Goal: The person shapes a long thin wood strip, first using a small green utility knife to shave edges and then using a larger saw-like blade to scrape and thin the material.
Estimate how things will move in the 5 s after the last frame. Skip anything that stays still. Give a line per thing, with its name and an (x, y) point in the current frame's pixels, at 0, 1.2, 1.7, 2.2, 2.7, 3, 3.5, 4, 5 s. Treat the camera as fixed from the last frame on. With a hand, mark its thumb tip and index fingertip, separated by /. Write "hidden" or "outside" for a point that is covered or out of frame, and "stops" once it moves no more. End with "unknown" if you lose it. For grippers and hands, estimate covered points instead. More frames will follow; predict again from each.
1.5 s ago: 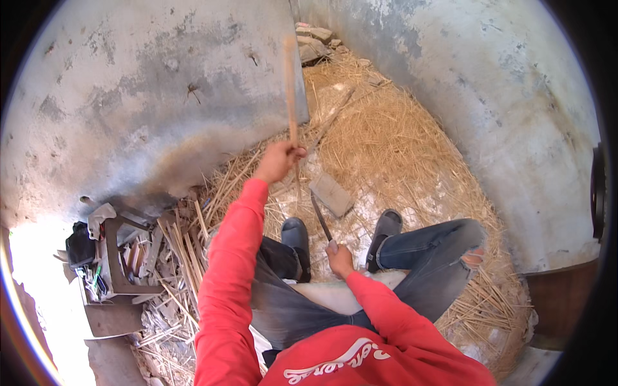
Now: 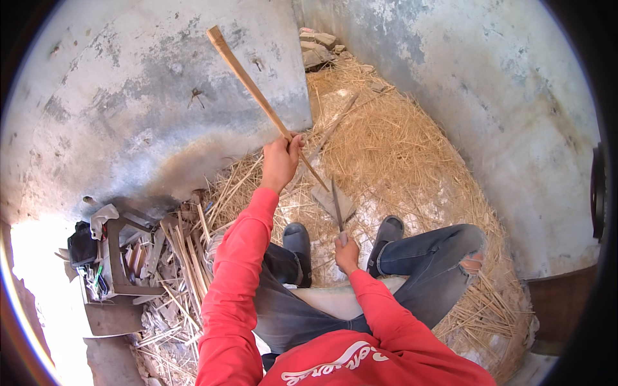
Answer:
long thin wood strip: (286, 134) (284, 135) (268, 140) (265, 135) (270, 134) (276, 125) (278, 125) stops
large long steel blade: (339, 214) (333, 218) (334, 221) (335, 219) (334, 197) (398, 151) (396, 150) (368, 150) (371, 178)
left hand: (297, 138)/(298, 139) (297, 138)/(297, 137) (272, 122)/(288, 111) (259, 122)/(280, 137) (268, 123)/(285, 147) (272, 113)/(283, 138) (281, 111)/(294, 137) stops
right hand: (336, 238)/(344, 234) (330, 243)/(333, 248) (332, 245)/(335, 249) (331, 244)/(333, 249) (336, 226)/(338, 231) (361, 216)/(358, 213) (366, 208)/(362, 210) (354, 212)/(352, 218) (370, 211)/(368, 221)

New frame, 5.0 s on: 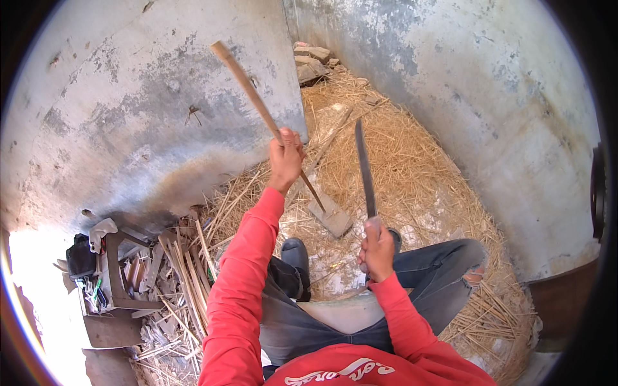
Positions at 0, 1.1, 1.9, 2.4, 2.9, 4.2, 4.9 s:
long thin wood strip: (279, 138) (293, 132) (291, 131) (290, 127) (297, 125) (295, 131) (288, 137)
large long steel blade: (369, 193) (403, 172) (358, 202) (352, 251) (344, 209) (358, 210) (366, 179)
left hand: (284, 126)/(291, 151) (298, 119)/(303, 144) (291, 117)/(300, 141) (287, 116)/(297, 140) (299, 118)/(310, 137) (299, 124)/(309, 145) (294, 127)/(301, 148)
right hand: (369, 225)/(366, 234) (370, 232)/(364, 236) (357, 240)/(354, 246) (349, 270)/(349, 277) (345, 248)/(345, 252) (360, 244)/(359, 251) (358, 226)/(358, 228)

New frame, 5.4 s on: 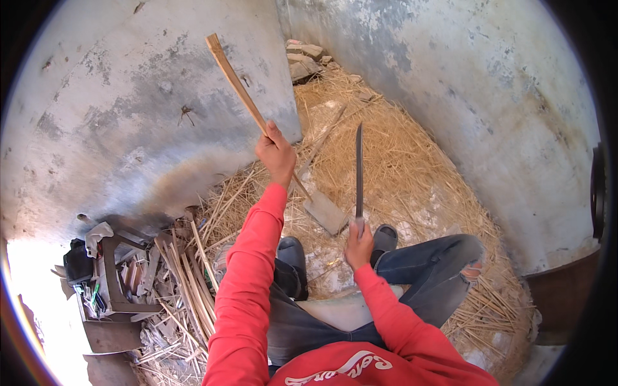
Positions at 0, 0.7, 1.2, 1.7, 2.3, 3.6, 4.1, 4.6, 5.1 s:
long thin wood strip: (267, 133) (267, 129) (259, 131) (251, 138) (252, 147) (294, 225) (314, 209) (329, 208) (304, 198)
large long steel blade: (359, 188) (392, 177) (471, 232) (454, 269) (458, 280) hidden hidden hidden hidden
small green utility knife: hidden hidden hidden (435, 263) (438, 267) (374, 139) (369, 146) (372, 157) (378, 151)
left hand: (270, 122)/(280, 142) (263, 117)/(282, 125) (227, 118)/(272, 107) (271, 128)/(266, 123) (275, 146)/(270, 139) (251, 278)/(267, 254) (259, 281)/(276, 260) (324, 302)/(316, 267) (313, 190)/(319, 178)
right hand: (351, 226)/(352, 228) (400, 213)/(397, 215) (468, 251)/(469, 256) (431, 279)/(439, 276) (425, 260)/(431, 259) (367, 156)/(362, 152) (355, 153)/(356, 146) (362, 167)/(358, 159) (373, 166)/(367, 161)

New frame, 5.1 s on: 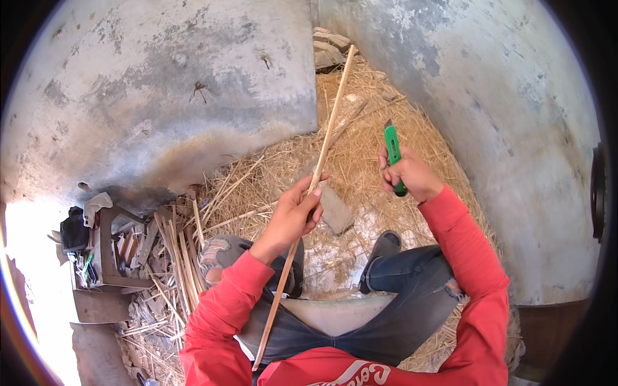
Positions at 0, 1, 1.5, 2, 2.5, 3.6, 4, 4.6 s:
long thin wood strip: (309, 198) (318, 202) (308, 221) (319, 214) (316, 229) (314, 207) (304, 221) (301, 211)
small green utility knife: (394, 157) (352, 181) (353, 189) (353, 197) hidden (348, 191) (344, 192) (338, 195)
left hand: (320, 192)/(327, 178) (327, 208)/(330, 188) (307, 231)/(321, 221) (317, 228)/(325, 211) (315, 242)/(325, 227) (321, 210)/(328, 192) (304, 232)/(316, 220) (301, 226)/(311, 214)
right hand: (387, 173)/(381, 167) (340, 183)/(354, 187) (460, 131)/(459, 144) (348, 194)/(361, 196) (468, 137)/(468, 147) (336, 199)/(353, 191) (445, 117)/(446, 138) (337, 191)/(352, 193)

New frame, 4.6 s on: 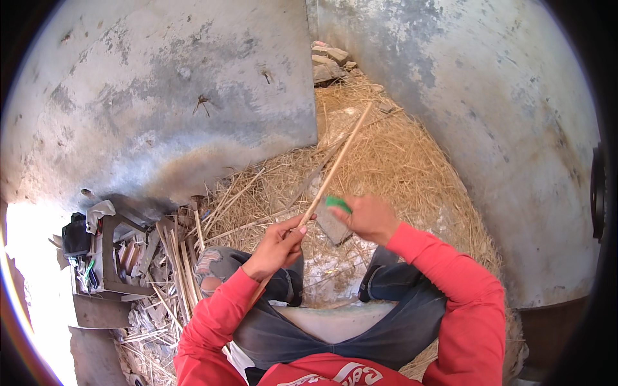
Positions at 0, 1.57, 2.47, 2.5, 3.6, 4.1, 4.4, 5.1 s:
long thin wood strip: (305, 219) (300, 246) (313, 252) (311, 253) (308, 229) (306, 233) (310, 249) (307, 239)
small green utility knife: (341, 205) hidden hidden hidden (342, 210) (356, 181) (358, 182) (363, 186)
left hand: (304, 234)/(314, 222) (298, 258)/(309, 247) (309, 259)/(319, 250) (308, 259)/(318, 250) (308, 239)/(314, 223) (307, 241)/(315, 226) (307, 258)/(317, 243) (303, 249)/(314, 236)
right hand: (340, 201)/(354, 202) (458, 136)/(458, 148) (414, 141)/(417, 162) (426, 136)/(429, 158) (335, 210)/(350, 213) (349, 183)/(358, 192) (417, 137)/(418, 151) (359, 184)/(370, 198)

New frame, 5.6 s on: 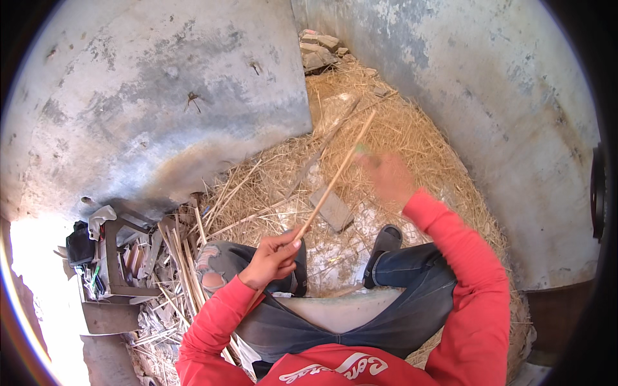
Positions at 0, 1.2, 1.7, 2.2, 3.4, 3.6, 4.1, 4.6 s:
long thin wood strip: (302, 232) (284, 216) (304, 223) (304, 226) (299, 229) (309, 235) (302, 223) (292, 221)
small green utility knife: (366, 152) (334, 228) (332, 208) (352, 172) (360, 153) (352, 170) (328, 214) (436, 129)
left hand: (299, 244)/(310, 231) (299, 220)/(299, 219) (309, 228)/(312, 214) (306, 234)/(315, 224) (301, 240)/(309, 228) (305, 250)/(317, 239) (298, 235)/(310, 225) (297, 234)/(305, 229)
right hand: (364, 155)/(369, 162) (325, 236)/(347, 228) (322, 212)/(340, 213) (338, 181)/(355, 188) (355, 153)/(372, 173) (428, 111)/(434, 138) (317, 221)/(334, 218) (426, 125)/(433, 136)

